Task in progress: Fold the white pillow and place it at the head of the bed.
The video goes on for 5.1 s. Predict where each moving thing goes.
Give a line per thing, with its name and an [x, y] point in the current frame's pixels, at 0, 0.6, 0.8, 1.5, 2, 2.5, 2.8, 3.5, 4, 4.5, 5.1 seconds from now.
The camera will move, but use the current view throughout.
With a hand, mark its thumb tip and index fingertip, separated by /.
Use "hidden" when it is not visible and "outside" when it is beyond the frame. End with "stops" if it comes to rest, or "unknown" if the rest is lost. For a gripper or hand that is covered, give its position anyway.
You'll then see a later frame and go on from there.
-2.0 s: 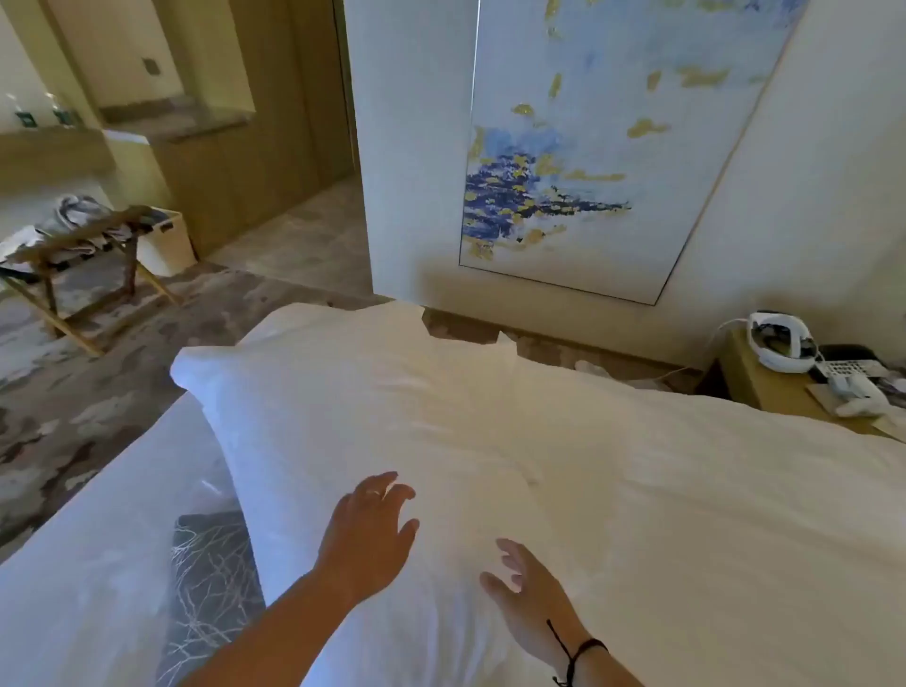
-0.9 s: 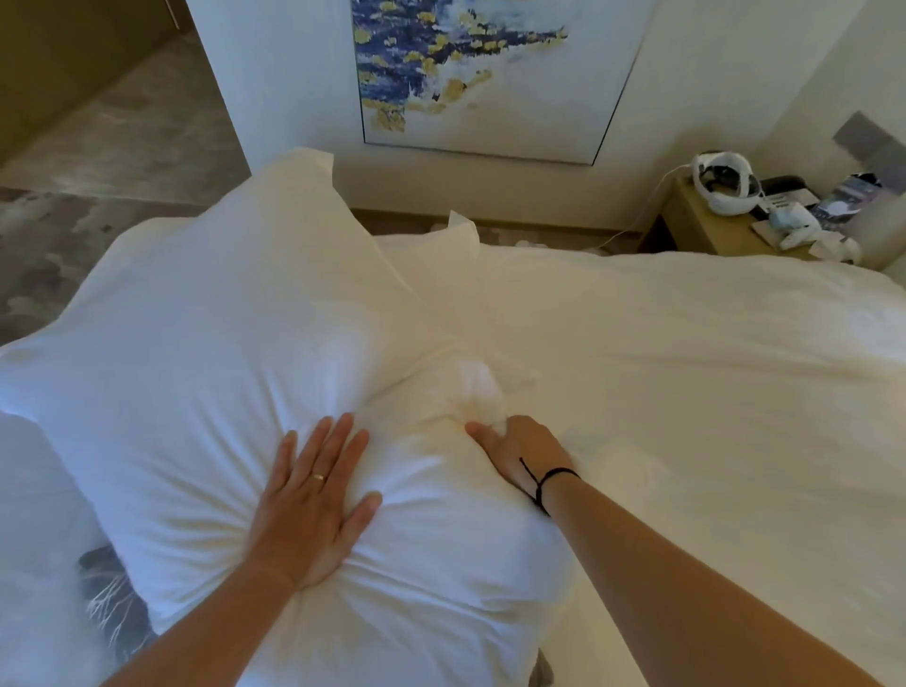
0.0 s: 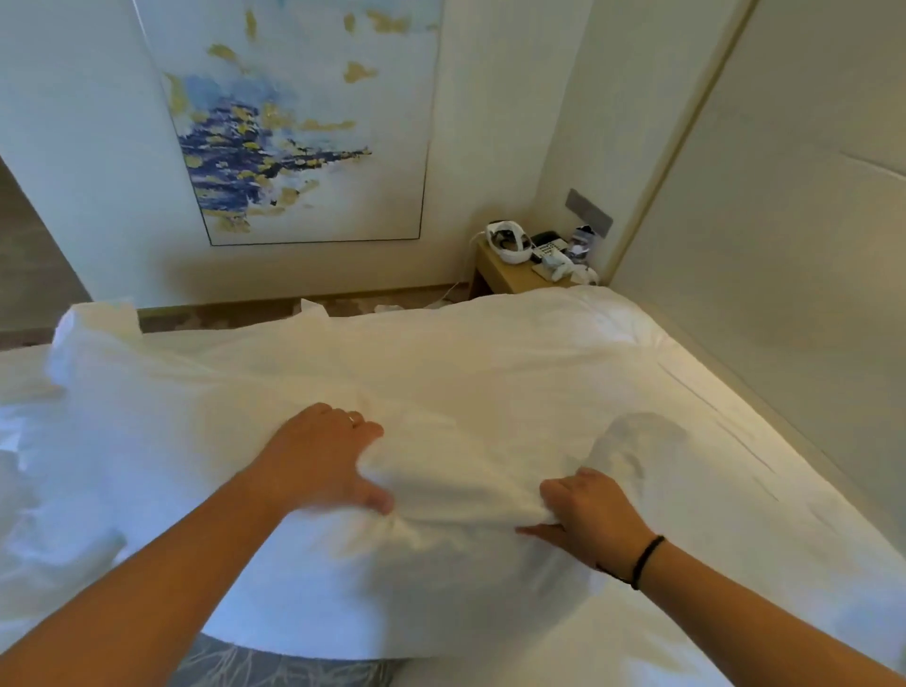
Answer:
large white pillow: [354, 510] [358, 522] [393, 537] [687, 544] [689, 569] [672, 551] [669, 494] [725, 422] [730, 422] [639, 382] [639, 382]
left hand: [396, 506]/[382, 431] [391, 532]/[387, 509] [471, 493]/[447, 487] [772, 489]/[757, 487] [810, 545]/[766, 499] [743, 488]/[737, 494] [768, 406]/[758, 405] [848, 424]/[822, 390] [847, 419]/[826, 409] [678, 509]/[683, 507] outside
right hand: [519, 526]/[562, 515] [491, 510]/[509, 506] [552, 510]/[571, 522] [876, 488]/[900, 504] [888, 546]/[881, 522] [853, 498]/[853, 514] [892, 439]/[880, 451] [904, 406]/[905, 397] [895, 412]/[902, 394] [739, 489]/[709, 457] [580, 634]/[552, 605]

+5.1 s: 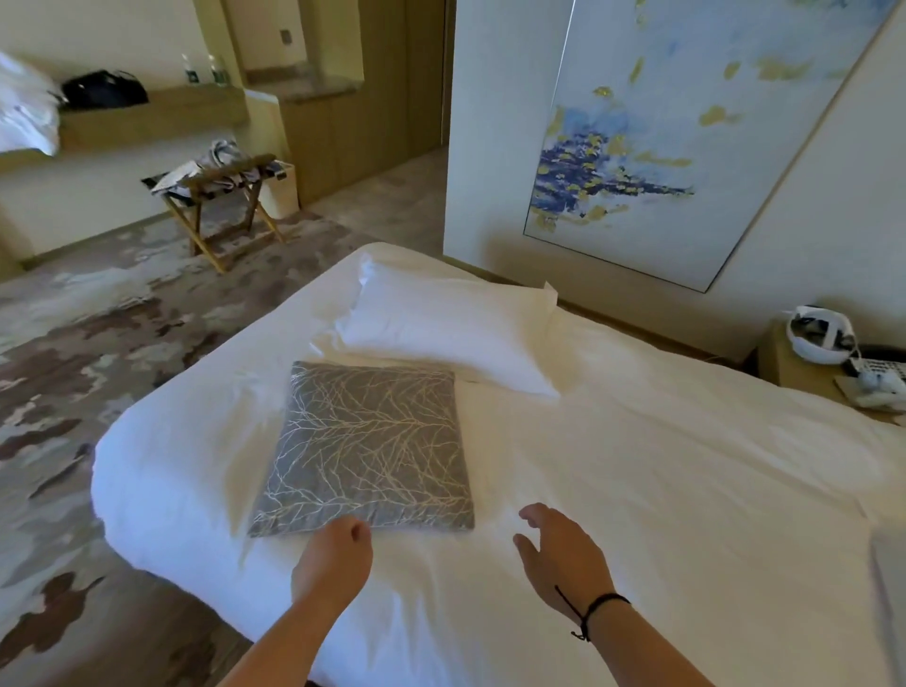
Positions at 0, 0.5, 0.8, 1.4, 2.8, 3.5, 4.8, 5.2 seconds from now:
smaller white pillow: [450, 323] [450, 323] [450, 323] [450, 323] [379, 338] [377, 348] [488, 461] [500, 513]
left hand: [354, 530]/[357, 556] [330, 437]/[336, 457] [329, 395]/[331, 410] [315, 344]/[319, 331] [258, 325]/[271, 312] [270, 353]/[285, 339] [481, 381]/[460, 371] [527, 464]/[528, 437]
right hand: [517, 531]/[518, 508] [445, 456]/[443, 440] [421, 399]/[423, 390] [356, 348]/[366, 341] [358, 327]/[352, 327] [374, 334]/[376, 322] [603, 414]/[602, 418] [624, 500]/[613, 487]

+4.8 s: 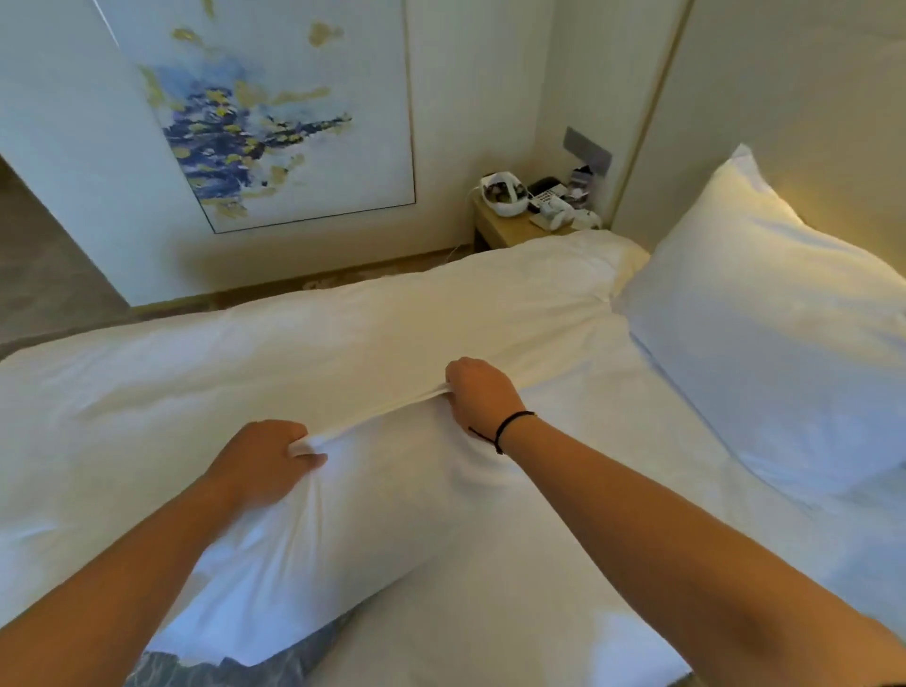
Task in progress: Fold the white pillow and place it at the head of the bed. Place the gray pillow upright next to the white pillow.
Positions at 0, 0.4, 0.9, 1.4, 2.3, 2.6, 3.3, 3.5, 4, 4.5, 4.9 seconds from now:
smaller white pillow: [375, 496] [416, 528] [460, 600] [483, 573] [635, 357] [645, 364] [663, 370] [664, 373] [666, 376] [628, 384] [628, 384]
left hand: [320, 453]/[288, 465] [429, 486]/[407, 459] [524, 520]/[497, 470] [496, 498]/[499, 503] [734, 274]/[711, 284] [771, 360]/[737, 347] [805, 381]/[752, 354] [779, 403]/[738, 373] [749, 390]/[716, 375] [720, 450]/[694, 438] [503, 567]/[475, 557]
right hand: [456, 386]/[457, 389] [518, 439]/[502, 436] [558, 511]/[543, 495] [567, 527]/[601, 501] [831, 326]/[800, 328] [794, 393]/[804, 375] [857, 369]/[868, 387] [865, 390]/[878, 401] [895, 408]/[879, 380] [816, 420]/[806, 403] [592, 521]/[579, 508]

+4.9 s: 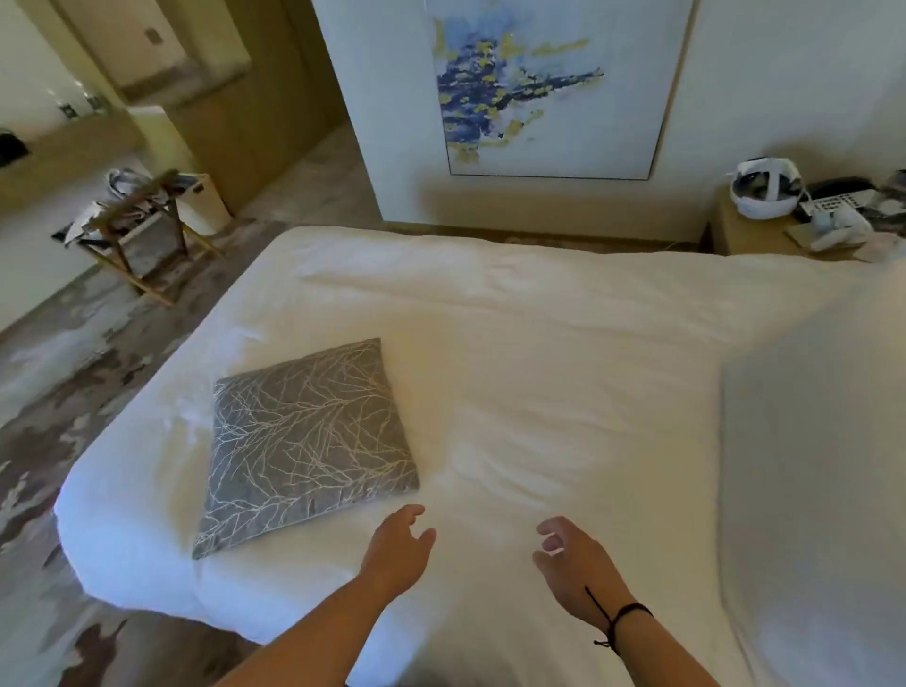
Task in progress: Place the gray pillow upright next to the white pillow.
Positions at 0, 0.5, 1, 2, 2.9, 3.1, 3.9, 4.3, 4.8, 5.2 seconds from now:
smaller white pillow: [821, 482] [821, 482] [821, 482] [821, 482] [821, 482] [821, 482] outside outside outside outside
gray branch-patterned pillow: [304, 439] [304, 439] [284, 431] [463, 367] [820, 430] [811, 420] outside stops
left hand: [433, 529]/[423, 508] [252, 500]/[251, 479] [268, 512]/[258, 479] [467, 482]/[437, 385] outside/[886, 476] outside outside outside outside outside
right hand: [535, 552]/[536, 534] [366, 483]/[381, 481] [369, 447]/[408, 449] [470, 399]/[471, 403] outside outside outside outside outside outside

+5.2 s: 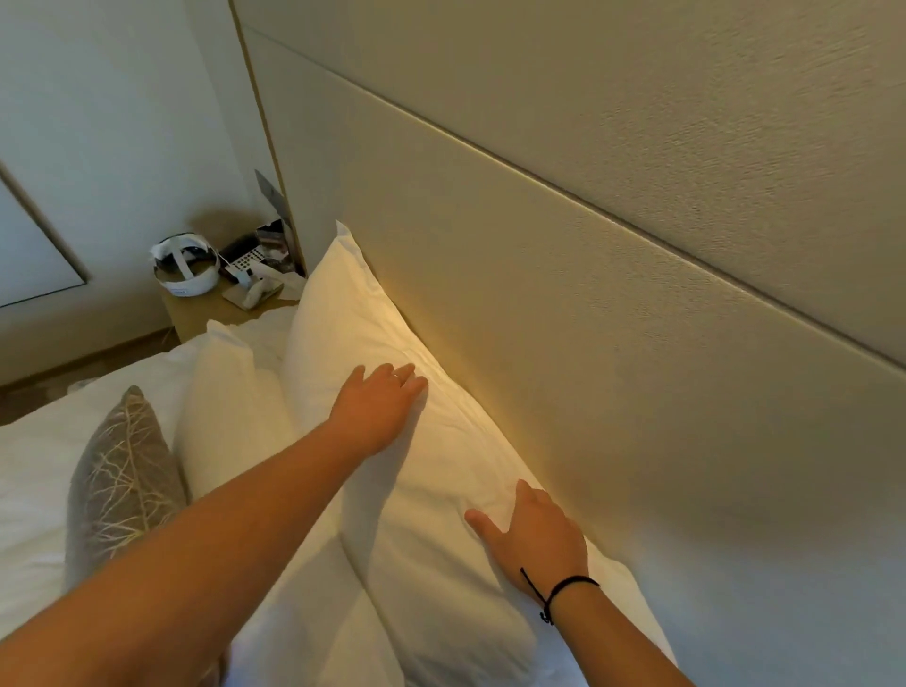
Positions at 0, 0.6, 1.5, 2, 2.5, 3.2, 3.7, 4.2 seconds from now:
large white pillow: [425, 467] [409, 462] [427, 475] [441, 483] [429, 467] [382, 434] [368, 412] [366, 395]
left hand: [398, 409]/[421, 372] [394, 379]/[390, 371] [504, 471]/[490, 464] [517, 403]/[509, 404] [448, 366]/[447, 371] [410, 347]/[400, 343] [366, 308]/[367, 310] [357, 239]/[353, 244]
right hand: [469, 506]/[513, 495] [490, 472]/[506, 501] [556, 525]/[612, 559] [682, 548]/[717, 596] [636, 594]/[661, 619] [429, 366]/[419, 355] [431, 349]/[405, 342] [440, 346]/[419, 346]

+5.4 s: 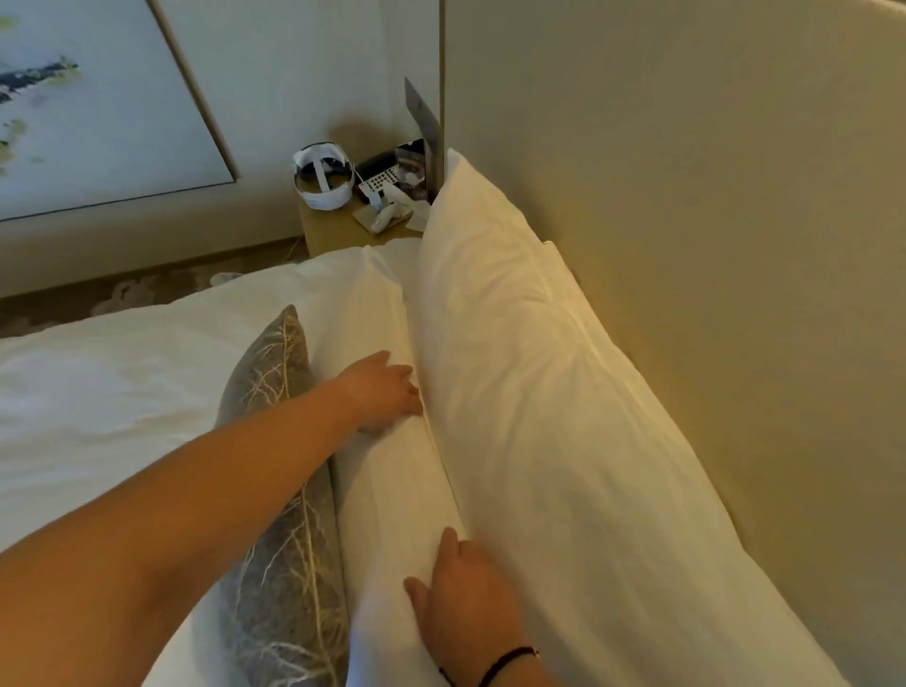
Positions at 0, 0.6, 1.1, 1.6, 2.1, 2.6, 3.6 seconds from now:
smaller white pillow: [396, 475] [388, 488] [399, 552] [414, 582] [415, 555] [402, 540] [367, 440]
left hand: [383, 424]/[419, 410] [368, 392]/[374, 385] [405, 524]/[405, 510] [432, 521]/[417, 517] [459, 512]/[455, 513] [441, 489]/[441, 498] [326, 272]/[335, 268]
right hand: [405, 568]/[447, 518] [419, 587]/[437, 613] [440, 636]/[464, 614] outside outside [442, 531]/[433, 519] [401, 416]/[385, 395]

